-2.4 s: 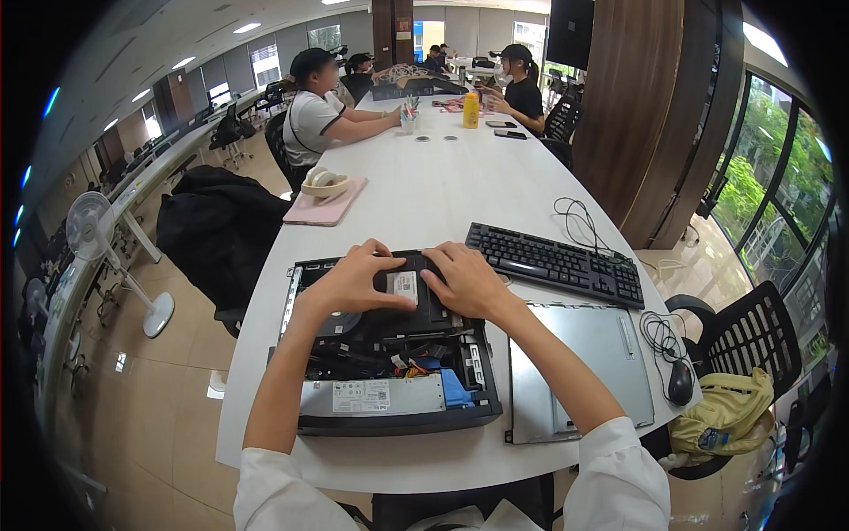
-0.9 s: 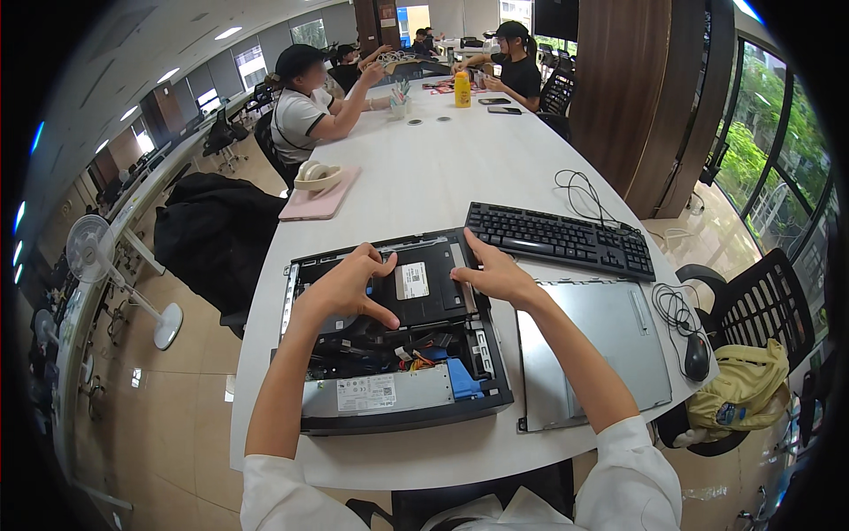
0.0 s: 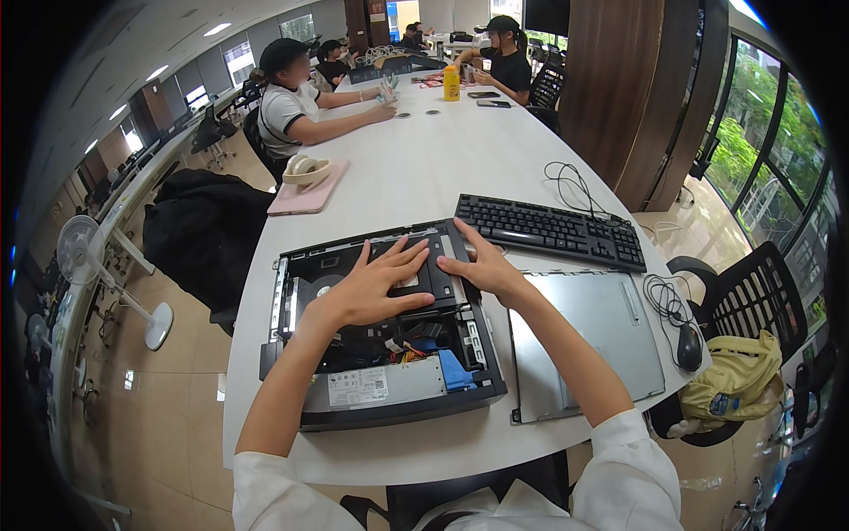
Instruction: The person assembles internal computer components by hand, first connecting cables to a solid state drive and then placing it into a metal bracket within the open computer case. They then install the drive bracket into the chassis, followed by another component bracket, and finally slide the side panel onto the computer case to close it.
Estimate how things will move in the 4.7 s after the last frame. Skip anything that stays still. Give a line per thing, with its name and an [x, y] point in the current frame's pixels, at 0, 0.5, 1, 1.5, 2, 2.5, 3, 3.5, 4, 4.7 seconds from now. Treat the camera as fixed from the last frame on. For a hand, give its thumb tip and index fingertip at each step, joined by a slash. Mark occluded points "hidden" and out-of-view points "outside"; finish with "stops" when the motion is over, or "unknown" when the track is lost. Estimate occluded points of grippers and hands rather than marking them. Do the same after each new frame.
left hand: [433, 306]/[424, 251] [447, 309]/[427, 248] [451, 291]/[426, 242] [443, 313]/[432, 253] [448, 314]/[431, 257] [455, 314]/[434, 258] [457, 310]/[442, 259] [460, 310]/[447, 256] [377, 247]/[360, 245] [353, 266]/[349, 267]
right hand: [436, 262]/[456, 223] [440, 243]/[460, 222] [453, 229]/[462, 224] [462, 283]/[462, 257] [463, 278]/[463, 260] [462, 280]/[469, 254] [459, 284]/[466, 253] [456, 279]/[465, 251] [455, 281]/[475, 246] [458, 282]/[471, 243]

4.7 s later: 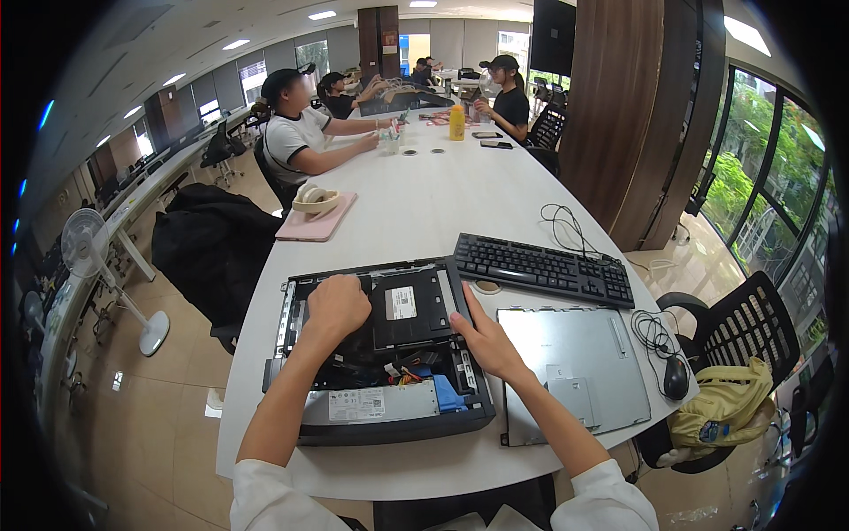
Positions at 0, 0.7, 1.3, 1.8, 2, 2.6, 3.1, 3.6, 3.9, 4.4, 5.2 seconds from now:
black and silver case side panel: [573, 373] [573, 373] [573, 373] [573, 373] [573, 373] [573, 373] [573, 373] [573, 373] [573, 373] [573, 373] [578, 396]
left hand: [357, 294]/[352, 295] [367, 303]/[360, 303] [360, 277]/[354, 273] [405, 305]/[400, 288] [419, 310]/[409, 292] [441, 322]/[443, 285] [449, 330]/[450, 289] [444, 328]/[446, 290] [414, 286]/[419, 257] [398, 289]/[410, 271] [401, 284]/[411, 268]
right hand: [454, 314]/[468, 279] [451, 315]/[469, 281] [456, 316]/[471, 282] [457, 318]/[452, 290] [453, 319]/[444, 297] [462, 315]/[466, 283] [466, 313]/[467, 281] [463, 317]/[461, 288] [539, 301]/[538, 278] [571, 464]/[590, 417] [590, 462]/[587, 447]

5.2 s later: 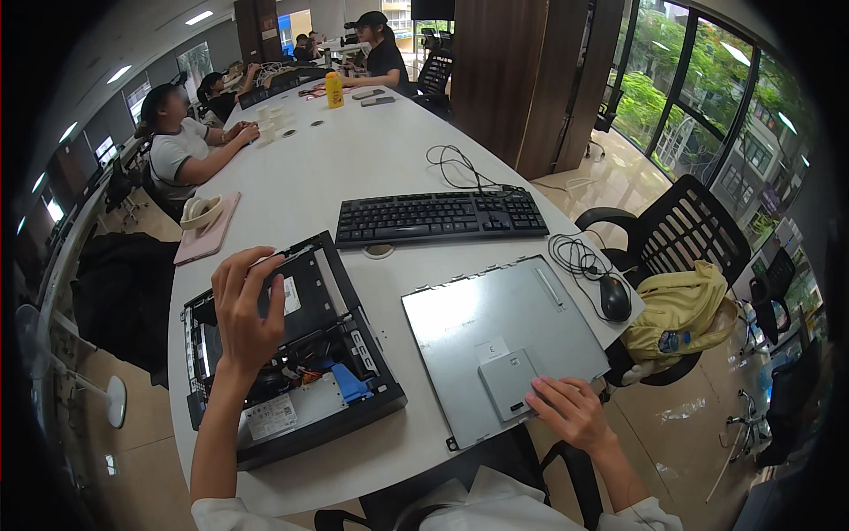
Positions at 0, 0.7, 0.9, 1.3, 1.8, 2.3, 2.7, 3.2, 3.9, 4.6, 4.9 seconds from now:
black and silver case side panel: [504, 344] [483, 224] [478, 218] [481, 213] [484, 194] [387, 182] [283, 226] [248, 297] [264, 322] [260, 323] [249, 320]
left hand: [273, 280]/[276, 260] [266, 272]/[265, 255] [267, 273]/[267, 256] [266, 270]/[264, 251] [282, 271]/[275, 254] [274, 303]/[251, 218] [156, 297]/[170, 272] [147, 331]/[163, 329] [175, 345]/[189, 342] [178, 357]/[189, 352] [168, 372]/[170, 355]
right hand: [541, 408]/[531, 396] [500, 183]/[498, 168] [491, 165]/[492, 158] [478, 168]/[492, 151] [494, 165]/[513, 140] [380, 124]/[430, 87] [210, 123]/[267, 51] [282, 196]/[294, 179] [290, 230]/[296, 224] [286, 234]/[291, 215] [289, 240]/[293, 202]

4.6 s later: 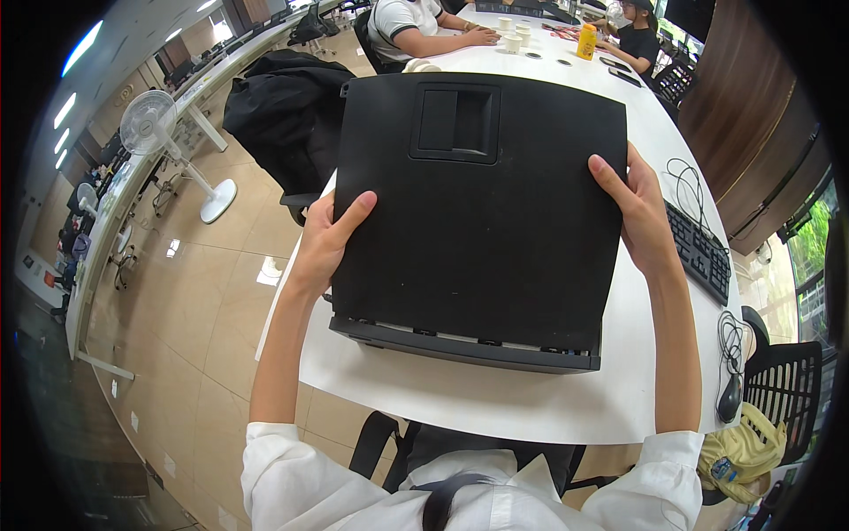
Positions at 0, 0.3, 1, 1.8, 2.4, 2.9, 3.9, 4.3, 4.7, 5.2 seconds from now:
black desktop computer case: [462, 349] [462, 349] [462, 349] [462, 349] [462, 349] [462, 349] [469, 352] [467, 370] [570, 76] [570, 164]
black and silver case side panel: [478, 212] [479, 203] [487, 201] [483, 210] [480, 232] [480, 238] [476, 229] [503, 214] [548, 208] [535, 275]
left hand: [373, 194]/[381, 194] [355, 202]/[361, 186] [336, 218]/[342, 202] [378, 215]/[341, 157] [409, 253]/[369, 168] [410, 255]/[372, 175] [394, 185]/[401, 205] [413, 180]/[399, 152] [464, 220]/[421, 127] [434, 294]/[397, 207]
right hand: [593, 156]/[584, 139] [615, 169]/[612, 133] [626, 182]/[632, 129] [591, 171]/[590, 141] [562, 199]/[583, 159] [557, 206]/[586, 168] [572, 181]/[570, 178] [626, 170]/[629, 143] [695, 229]/[708, 152] [652, 320]/[732, 220]

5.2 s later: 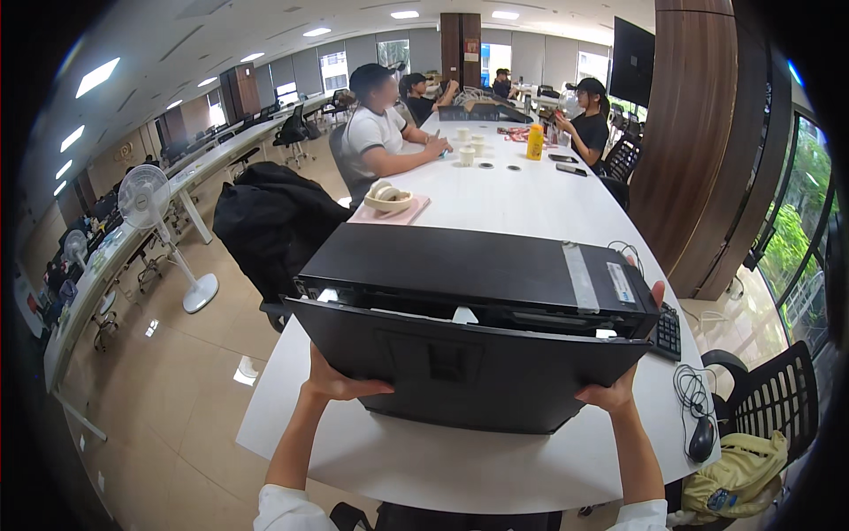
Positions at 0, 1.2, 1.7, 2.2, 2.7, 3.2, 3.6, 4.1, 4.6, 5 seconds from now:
black desktop computer case: [475, 285] hidden [646, 369] [660, 332] [467, 296] [450, 296] [455, 293] [464, 294] [471, 293] [475, 292]
black and silver case side panel: [464, 374] hidden [633, 411] [545, 408] [455, 396] [445, 397] [445, 383] [456, 382] [469, 375] [470, 377]
left hand: [388, 394]/[355, 325] [565, 471]/[606, 459] [546, 449]/[537, 451] [571, 368]/[573, 345] [356, 347]/[353, 322] [338, 385]/[343, 224] [330, 341]/[336, 223] [315, 330]/[328, 227] [319, 320]/[323, 234] [319, 319]/[328, 234]
right hand: [572, 395]/[651, 288] [572, 449]/[652, 391] [557, 464]/[602, 429] [589, 427]/[599, 400] [637, 374]/[619, 340] [628, 381]/[618, 331] [621, 361]/[617, 264] [621, 370]/[600, 314] [609, 367]/[601, 306] [609, 364]/[600, 307]

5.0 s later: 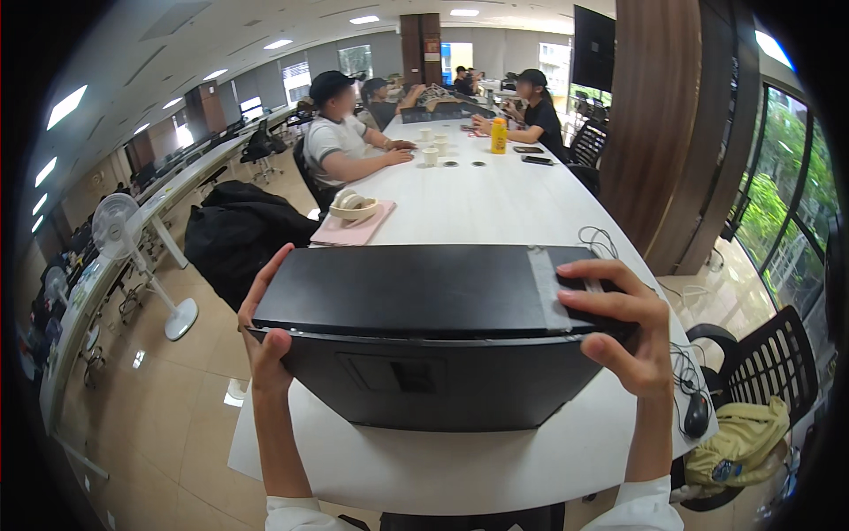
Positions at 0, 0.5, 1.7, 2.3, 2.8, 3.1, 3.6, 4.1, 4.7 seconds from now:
black desktop computer case: [435, 295] [449, 296] [458, 295] [460, 299] [457, 299] [462, 295] [451, 297] [463, 295] [474, 296]
black and silver case side panel: [438, 382] [445, 390] [452, 382] [450, 393] [451, 395] [456, 399] [450, 388] [462, 384] [468, 383]
left hand: [281, 338]/[289, 250] [281, 337]/[276, 242] [445, 377]/[410, 258] [410, 366]/[381, 218] [415, 356]/[383, 214] [416, 356]/[383, 217] [426, 362]/[375, 213] [419, 356]/[366, 234] [448, 361]/[386, 240]
right hand: [582, 356]/[567, 298] [573, 361]/[560, 283] [554, 365]/[531, 260] [396, 322]/[454, 222] [402, 299]/[463, 241] [407, 304]/[459, 250] [553, 363]/[541, 233] [547, 358]/[534, 260] [563, 362]/[573, 244]

